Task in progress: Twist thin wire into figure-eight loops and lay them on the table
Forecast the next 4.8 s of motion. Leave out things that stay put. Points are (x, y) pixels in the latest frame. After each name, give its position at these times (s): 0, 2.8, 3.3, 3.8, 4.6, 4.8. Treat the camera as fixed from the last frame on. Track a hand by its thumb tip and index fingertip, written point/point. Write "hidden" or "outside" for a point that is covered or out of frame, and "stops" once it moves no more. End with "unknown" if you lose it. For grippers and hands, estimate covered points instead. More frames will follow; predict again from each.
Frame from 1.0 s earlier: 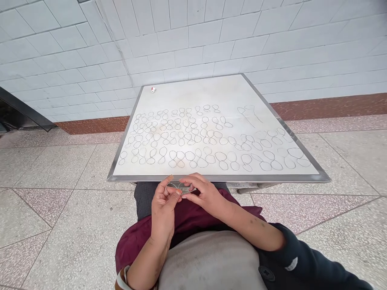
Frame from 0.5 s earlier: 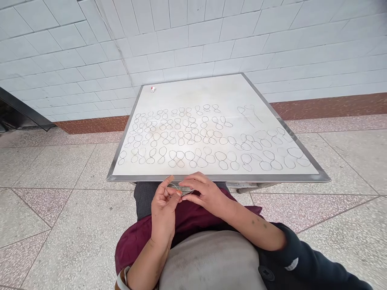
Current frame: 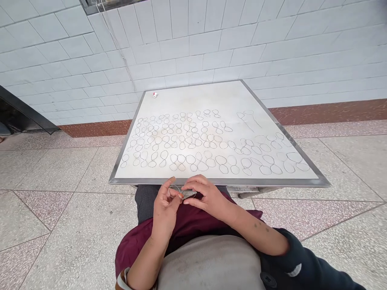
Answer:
thin wire figure-eight loop: (182, 193) (222, 114) stops
thin wire piece: hidden (255, 112) (244, 117) (234, 122) (196, 166) (193, 167)
right hand: (185, 200)/(181, 191) (255, 112)/(255, 113) (241, 120)/(243, 119) (236, 126)/(237, 127) (201, 173)/(203, 183) (200, 172)/(202, 182)

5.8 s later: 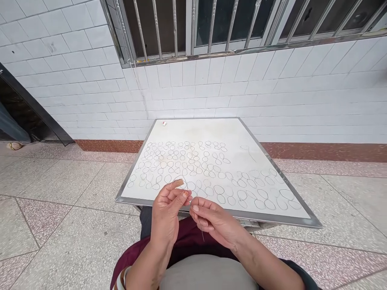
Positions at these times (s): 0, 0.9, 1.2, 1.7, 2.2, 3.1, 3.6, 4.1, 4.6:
left hand: (186, 191)/(181, 181) (177, 188)/(167, 176) (178, 189)/(168, 177) (183, 199)/(169, 180) (189, 201)/(171, 179) (193, 202)/(177, 180) (188, 199)/(176, 180) (190, 203)/(181, 184) (190, 203)/(182, 184)
right hand: (193, 205)/(195, 213) (188, 213)/(188, 204) (202, 209)/(195, 207) (211, 199)/(201, 185) (209, 202)/(200, 187) (205, 205)/(192, 202) (199, 204)/(195, 198) (200, 203)/(198, 207) (198, 203)/(196, 200)

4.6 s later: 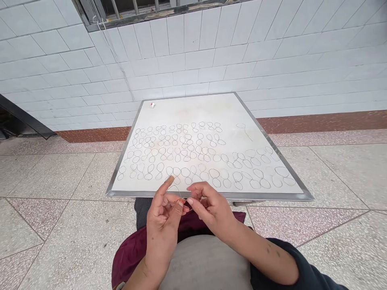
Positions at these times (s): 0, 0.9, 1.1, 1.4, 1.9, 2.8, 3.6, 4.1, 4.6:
thin wire piece: (184, 201) (182, 204) (181, 205) (179, 207) (183, 213) (183, 210) (182, 214) stops
left hand: (182, 201)/(172, 179) (176, 200)/(169, 184) (176, 202)/(170, 184) (177, 203)/(172, 183) (181, 208)/(170, 180) (178, 204)/(171, 187) (179, 204)/(171, 186) (179, 207)/(171, 188) (178, 208)/(172, 186)
right hand: (192, 198)/(189, 195) (189, 201)/(189, 206) (189, 201)/(187, 206) (188, 204)/(186, 209) (184, 208)/(181, 206) (187, 205)/(186, 204) (182, 209)/(186, 209) (179, 212)/(184, 214) (178, 212)/(181, 216)

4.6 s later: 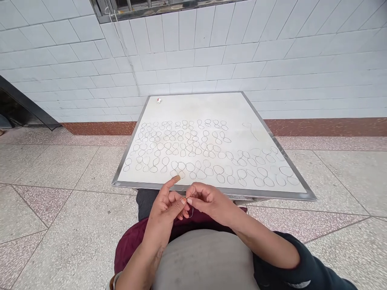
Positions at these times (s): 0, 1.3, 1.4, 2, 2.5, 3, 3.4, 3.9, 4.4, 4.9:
thin wire piece: (187, 202) (185, 204) (185, 204) (182, 198) (181, 196) (180, 195) (181, 195) (182, 198) stops
left hand: (186, 196)/(179, 176) (184, 202)/(175, 181) (184, 202)/(175, 182) (181, 198)/(172, 178) (179, 198)/(172, 178) (176, 195)/(166, 180) (177, 195)/(168, 180) (180, 198)/(172, 182) (180, 198)/(174, 182) (180, 199)/(170, 178)
right hand: (186, 199)/(189, 203) (186, 200)/(187, 202) (186, 200)/(186, 201) (188, 191)/(187, 201) (187, 195)/(183, 198) (183, 192)/(183, 196) (186, 196)/(181, 197) (187, 199)/(184, 200) (187, 200)/(181, 201) (189, 198)/(179, 195)

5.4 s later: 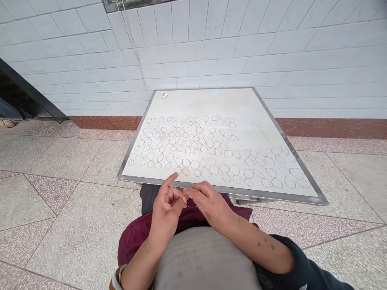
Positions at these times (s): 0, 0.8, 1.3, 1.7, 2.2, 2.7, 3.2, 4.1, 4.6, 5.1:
left hand: (187, 196)/(177, 175) (187, 193)/(178, 174) (180, 192)/(174, 174) (181, 194)/(175, 175) (177, 193)/(172, 174) (180, 194)/(170, 174) stops
right hand: (191, 199)/(183, 196) (194, 192)/(187, 194) (188, 192)/(187, 200) (188, 192)/(186, 199) (185, 195)/(182, 197) (186, 193)/(186, 197) (187, 191)/(183, 189) (186, 193)/(188, 195) (184, 194)/(186, 197) (184, 196)/(184, 198)

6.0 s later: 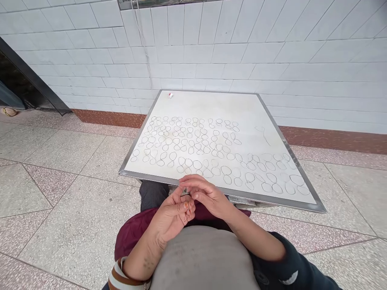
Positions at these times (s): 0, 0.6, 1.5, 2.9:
left hand: (192, 204)/(192, 187) (186, 195)/(184, 182) (183, 194)/(177, 179) (183, 195)/(180, 182)
right hand: (193, 192)/(182, 186) (193, 184)/(185, 183) (189, 195)/(183, 181) (188, 199)/(182, 186)

